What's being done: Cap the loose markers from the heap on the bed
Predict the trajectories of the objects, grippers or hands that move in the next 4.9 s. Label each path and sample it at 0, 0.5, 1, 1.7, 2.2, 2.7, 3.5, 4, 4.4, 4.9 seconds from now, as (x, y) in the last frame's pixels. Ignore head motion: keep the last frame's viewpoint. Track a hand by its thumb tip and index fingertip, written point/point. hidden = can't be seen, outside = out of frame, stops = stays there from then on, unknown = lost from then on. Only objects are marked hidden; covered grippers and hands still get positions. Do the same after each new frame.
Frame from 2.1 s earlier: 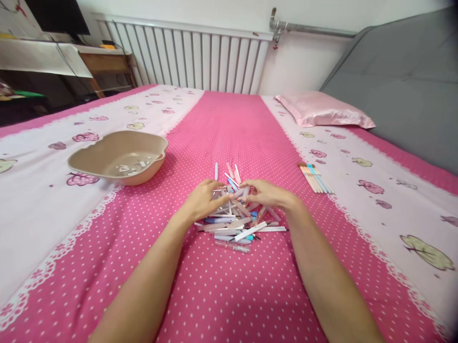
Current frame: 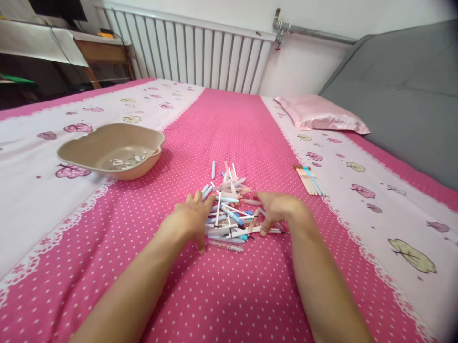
thin white ink refill: hidden hidden hidden hidden hidden hidden (234, 191) (241, 179) (241, 176) (241, 174)
pale translucent marker front section: hidden hidden hidden (234, 180) (234, 180) (234, 180) (234, 180) (234, 180) (234, 180) (224, 179)
left hand: (196, 248)/(213, 195) (219, 210)/(218, 202) (227, 198)/(221, 180) (197, 187)/(202, 185) (197, 190)/(202, 186) (203, 191)/(207, 189) (210, 198)/(215, 199) (207, 199)/(211, 200) (210, 185)/(213, 181) (224, 191)/(229, 184)
right hand: (264, 236)/(255, 202) (248, 213)/(241, 198) (253, 205)/(250, 189) (265, 193)/(253, 182) (257, 190)/(251, 181) (257, 190)/(249, 182) (247, 194)/(243, 195) (254, 186)/(250, 189) (254, 184)/(250, 185) (255, 184)/(251, 184)

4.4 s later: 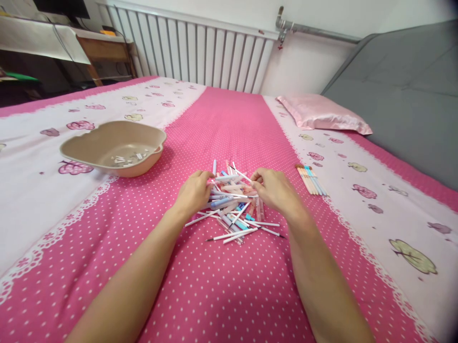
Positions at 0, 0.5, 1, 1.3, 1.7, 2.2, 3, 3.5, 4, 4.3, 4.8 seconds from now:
thin white ink refill: (242, 174) (242, 173) (253, 165) (262, 161) (272, 153) (281, 146) (262, 152) (237, 162) (223, 150) (214, 146) (213, 145)
pale translucent marker front section: (228, 178) (225, 178) (218, 172) (212, 174) (213, 169) (232, 179) (238, 186) (233, 183) (221, 172) (214, 169) (213, 170)
left hand: (211, 183)/(214, 179) (225, 189)/(230, 182) (218, 175)/(211, 178) (214, 172)/(203, 177) (216, 170)/(206, 150) (237, 185)/(235, 172) (241, 191)/(245, 178) (239, 185)/(240, 168) (229, 173)/(224, 160) (223, 167)/(217, 156) (221, 168)/(216, 156)
right hand: (255, 183)/(251, 184) (256, 182)/(252, 183) (262, 175)/(250, 156) (265, 167)/(253, 159) (268, 153)/(261, 150) (285, 143)/(281, 121) (266, 152)/(279, 117) (246, 164)/(231, 150) (256, 187)/(246, 188) (248, 192)/(239, 194) (231, 203)/(221, 199)

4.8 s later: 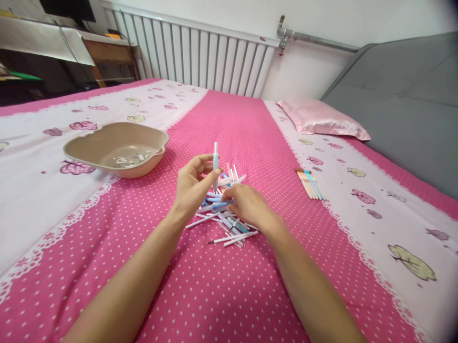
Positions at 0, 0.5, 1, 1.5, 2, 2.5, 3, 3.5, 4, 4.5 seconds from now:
thin white ink refill: (216, 149) (218, 150) (248, 178) (248, 174) hidden hidden hidden hidden hidden hidden
pale translucent marker front section: (215, 172) (217, 173) (238, 192) (238, 191) (237, 190) (237, 190) (236, 189) (236, 192) stops
light blue marker barrel: (221, 205) (237, 179) (265, 154) (261, 156) (252, 161) stops
left hand: (224, 171)/(218, 159) (226, 172)/(220, 161) (244, 195)/(246, 186) (244, 193)/(246, 185) (243, 192)/(244, 181) (243, 192)/(244, 180) (242, 191)/(241, 184) (244, 192)/(248, 187) (245, 191)/(243, 189) (243, 193)/(250, 188)
right hand: (232, 205)/(222, 202) (242, 186)/(239, 184) (259, 157)/(261, 156) (254, 163)/(255, 159) (248, 167)/(250, 163) (247, 168)/(248, 163) (246, 168)/(246, 163) (247, 167)/(246, 163) (241, 171)/(246, 169) (246, 173)/(247, 158)

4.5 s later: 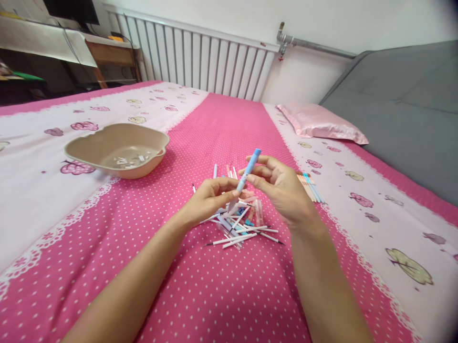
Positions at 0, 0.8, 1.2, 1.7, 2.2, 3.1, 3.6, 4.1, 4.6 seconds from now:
light blue marker barrel: (251, 164) (248, 166) (247, 164) (247, 165) (248, 167) (248, 166) (249, 168) (244, 172) (246, 167)
right hand: (246, 175)/(247, 160) (239, 176)/(244, 166) (245, 172)/(240, 157) (243, 176)/(244, 162) (240, 176)/(245, 162) (243, 176)/(244, 160) (235, 181)/(242, 160) (241, 183)/(236, 162) (240, 180)/(241, 165)

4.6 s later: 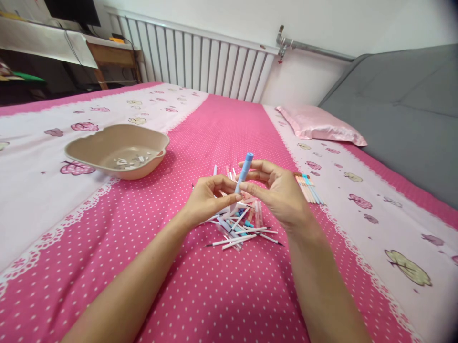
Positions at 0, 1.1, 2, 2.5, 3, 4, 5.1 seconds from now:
pale translucent marker front section: (235, 198) (236, 200) (226, 194) (227, 194) (227, 194) (234, 197) (235, 197)
light blue marker barrel: (245, 169) (248, 168) (231, 163) (232, 164) (232, 164) (250, 175) (248, 177)
small turquoise end cap: (248, 225) (248, 225) (248, 225) hidden hidden (264, 159) (257, 162)
left hand: (247, 198)/(240, 193) (245, 196)/(246, 206) (237, 187)/(236, 189) (238, 187)/(236, 189) (238, 187)/(236, 190) (246, 198)/(247, 199) (247, 199)/(248, 199)
right hand: (240, 181)/(240, 166) (241, 182)/(238, 168) (258, 221)/(251, 222) (251, 218)/(244, 210) (250, 221)/(245, 218) (266, 162)/(264, 152) (258, 165)/(260, 159)

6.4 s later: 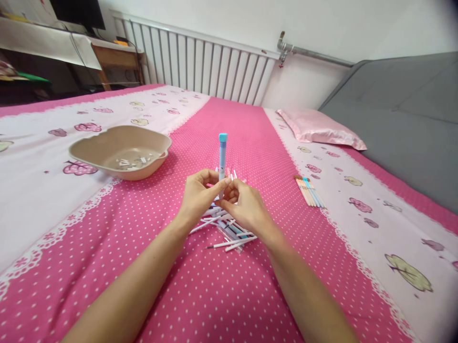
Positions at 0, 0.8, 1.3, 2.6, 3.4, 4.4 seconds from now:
pale translucent marker front section: (221, 189) (216, 197) (215, 200) (221, 181) (239, 168) (296, 189)
light blue marker barrel: (223, 156) (203, 174) (199, 177) (203, 154) (223, 145) (292, 174)
small turquoise end cap: (223, 137) (192, 156) (187, 160) (193, 139) (213, 132) (290, 164)
left hand: (231, 181)/(225, 182) (207, 156)/(207, 154) (201, 154)/(204, 155) (215, 165)/(213, 168) stops
right hand: (217, 201)/(224, 196) (219, 210)/(222, 210) (221, 214)/(219, 214) (224, 193)/(226, 192) (246, 178)/(247, 178) (300, 196)/(300, 195)

